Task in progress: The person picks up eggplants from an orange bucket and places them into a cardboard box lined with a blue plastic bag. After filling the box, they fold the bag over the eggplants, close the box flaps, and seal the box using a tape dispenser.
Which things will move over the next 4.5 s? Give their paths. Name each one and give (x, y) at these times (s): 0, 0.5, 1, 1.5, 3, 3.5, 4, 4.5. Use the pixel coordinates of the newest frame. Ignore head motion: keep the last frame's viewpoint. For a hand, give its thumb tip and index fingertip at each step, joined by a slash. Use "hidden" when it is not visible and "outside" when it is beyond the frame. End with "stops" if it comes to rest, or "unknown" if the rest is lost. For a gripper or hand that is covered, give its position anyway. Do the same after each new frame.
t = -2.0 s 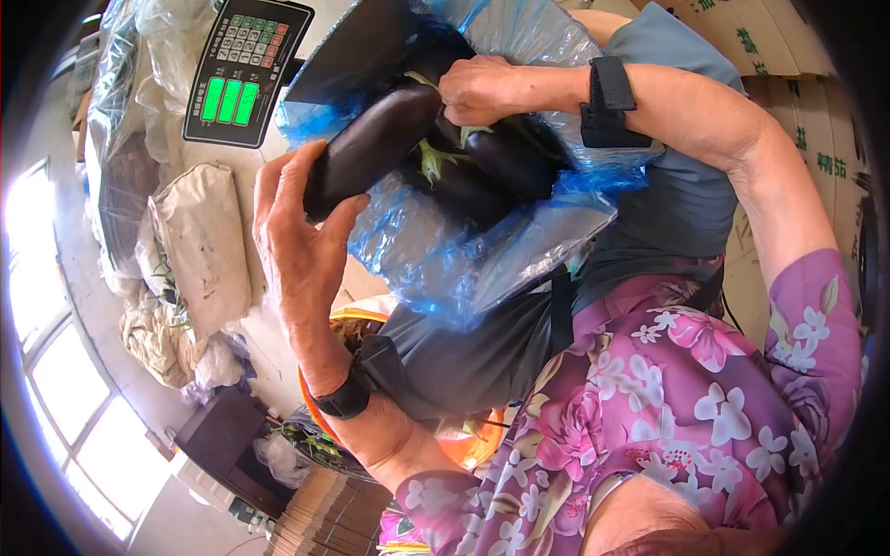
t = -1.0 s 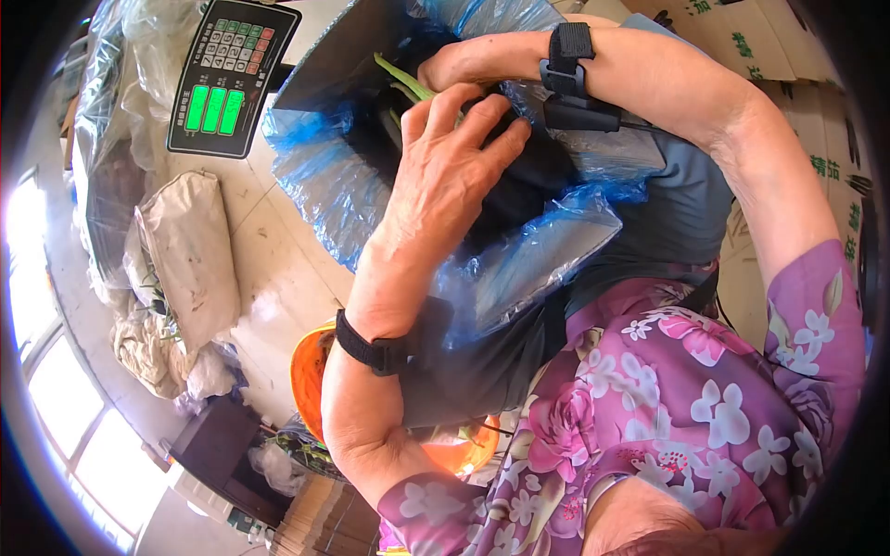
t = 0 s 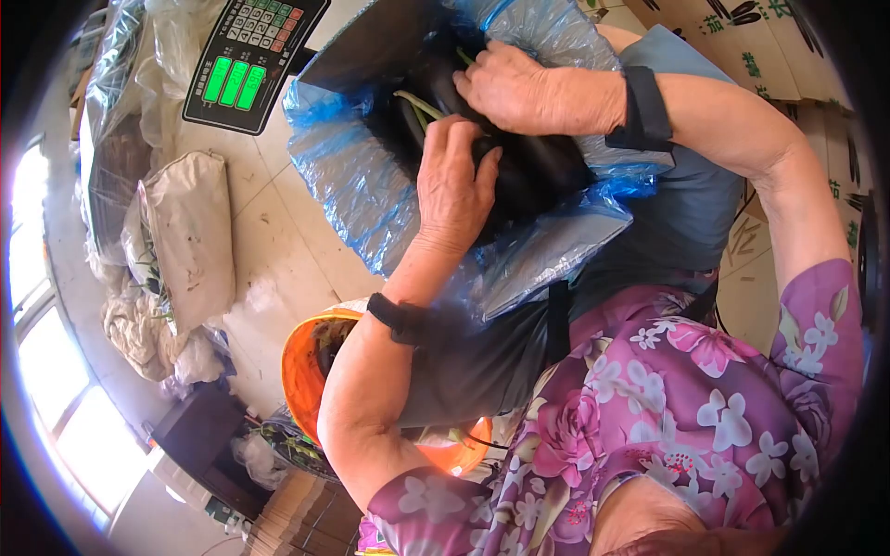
left hand: (496, 157)/(481, 135) (486, 153)/(459, 104) (497, 159)/(469, 114) (458, 124)/(451, 113) (483, 150)/(464, 116) (506, 156)/(453, 105) (445, 118)/(393, 75) (320, 141)/(291, 140)
right hand: (486, 109)/(481, 86) (527, 143)/(495, 98) (553, 161)/(492, 88) (547, 166)/(485, 95) (535, 161)/(474, 113) (533, 147)/(474, 108) (525, 129)/(472, 90) outside

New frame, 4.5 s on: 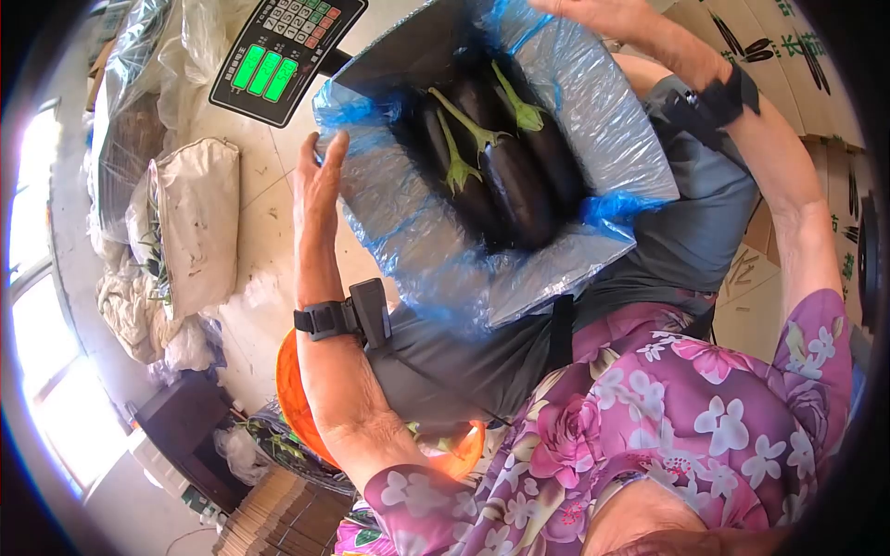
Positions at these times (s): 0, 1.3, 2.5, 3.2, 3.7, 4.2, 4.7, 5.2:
dark purple eggplant: (553, 160) (563, 186) (561, 182) (561, 200) (522, 153) stops
blue plastic bag: (489, 174) (489, 174) (489, 174) (489, 174) (489, 174) (491, 164) (493, 153) (494, 144)
left hand: (348, 137)/(316, 134) (456, 158)/(442, 147) (444, 133)/(429, 135) (451, 146)/(440, 142) (361, 125)/(325, 103) unknown
right hand: (534, 8)/outside (497, 162)/(483, 142) (467, 133)/(468, 126) (498, 175)/(483, 135) (465, 50)/(473, 32) unknown

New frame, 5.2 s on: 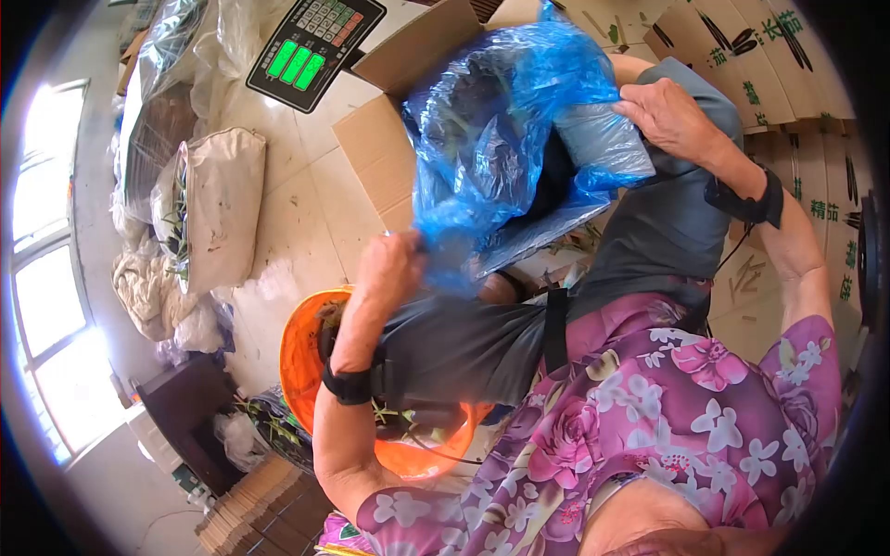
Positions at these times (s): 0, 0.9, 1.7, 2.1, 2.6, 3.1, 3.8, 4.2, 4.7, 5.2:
blue plastic bag: (515, 146) (488, 140) (474, 129) (474, 129) (474, 129) (474, 129) (474, 129) (474, 129) (474, 129) (523, 129)
left hand: (419, 254)/(418, 247) (453, 288)/(453, 281) (382, 155)/(371, 133) (380, 212)/(366, 135) (394, 231)/(369, 145) (423, 269)/(375, 139) (485, 289)/(480, 179) (469, 300)/(464, 186) (511, 237)/(516, 161) (421, 148)/(396, 95)
right hand: (618, 111)/(632, 105) (630, 206)/(632, 197) (662, 174)/(630, 88) (657, 194)/(620, 111) (656, 123)/(642, 46) (645, 245)/(609, 116) (565, 134)/(512, 67) (558, 110)/(513, 56) outside (545, 1)/outside

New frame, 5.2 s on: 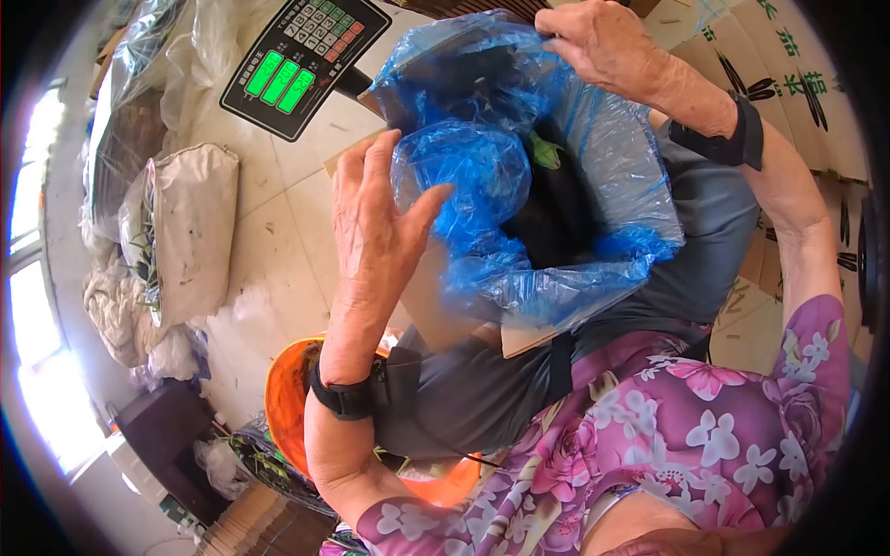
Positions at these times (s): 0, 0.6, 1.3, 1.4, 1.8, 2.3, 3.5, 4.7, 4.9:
dark purple eggplant with curved stem: hidden hidden hidden hidden hidden hidden hidden (380, 402) (362, 415)
blue plastic bag: (528, 174) (499, 190) (500, 196) (494, 199) stops
left hand: (428, 192)/(405, 136) (301, 239)/(297, 242) (300, 319)/(296, 300) (345, 312)/(341, 289) (350, 337)/(348, 324) (385, 314)/(382, 293) (356, 453)/(353, 446) (383, 402)/(377, 389) (337, 418)/(341, 394)
right hand: (558, 45)/(548, 25) (570, 82)/(548, 49) (495, 116)/(461, 88) (492, 102)/(459, 80) (507, 163)/(511, 142) (512, 190)/(532, 158) (507, 129)/(480, 106) (584, 169)/(554, 145) (580, 164)/(550, 138)

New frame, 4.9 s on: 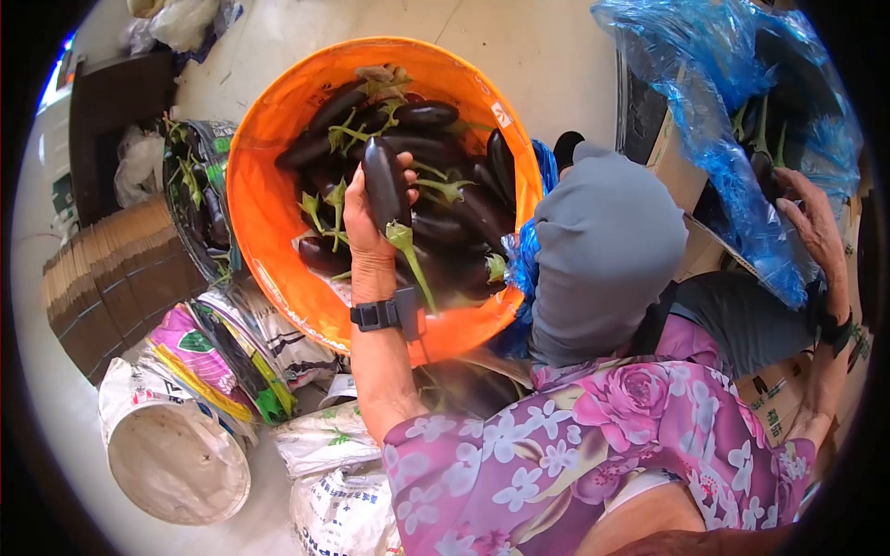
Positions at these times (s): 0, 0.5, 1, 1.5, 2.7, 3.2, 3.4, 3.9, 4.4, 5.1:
dark purple eggplant with curved stem: (387, 192) (431, 160) (832, 127) (773, 114) (807, 130) (778, 128) (776, 128) hidden hidden hidden
blue plastic bag: (741, 139) (741, 139) (741, 139) (741, 139) (741, 139) (741, 139) (762, 132) (734, 123) (754, 148) (764, 179)
left hand: (355, 172)/(386, 150) (407, 142)/(431, 120) unknown
right hand: (785, 203)/(782, 170) (792, 215)/(792, 185) (804, 166)/(805, 143) (798, 190)/(777, 206) (834, 200)/(839, 196) (841, 162)/(852, 160) (836, 154)/(824, 143) (818, 197)/(812, 179) (813, 233)/(837, 203) (812, 290)/(804, 296)

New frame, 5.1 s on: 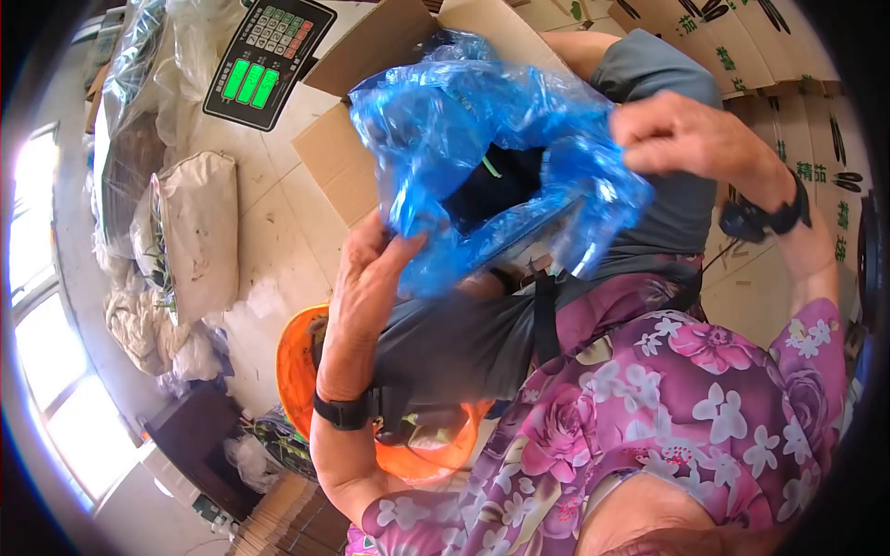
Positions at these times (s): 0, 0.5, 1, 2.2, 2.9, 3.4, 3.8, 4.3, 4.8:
blue plastic bag: (494, 160) (433, 151) (435, 154) (446, 134) (461, 138) (491, 151) stops
brown cardboard box: (459, 132) (459, 132) (459, 132) (459, 132) (456, 137) (461, 144) (460, 150) (461, 153) (454, 142)
left hand: (433, 234)/(438, 217) (471, 186)/(467, 163) (437, 261)/(421, 229) (510, 187)/(501, 193) (378, 64)/(360, 31) (453, 116)/(428, 76) (461, 122)/(446, 79) (446, 130)/(439, 82) (463, 145)/(438, 87)
right hand: (626, 171)/(637, 175) (479, 178)/(415, 134) (446, 116)/(446, 107) (480, 109)/(467, 93) (544, 181)/(546, 172) (547, 196)/(549, 191) (576, 200)/(560, 169) (561, 221)/(503, 183) (539, 220)/(517, 182)

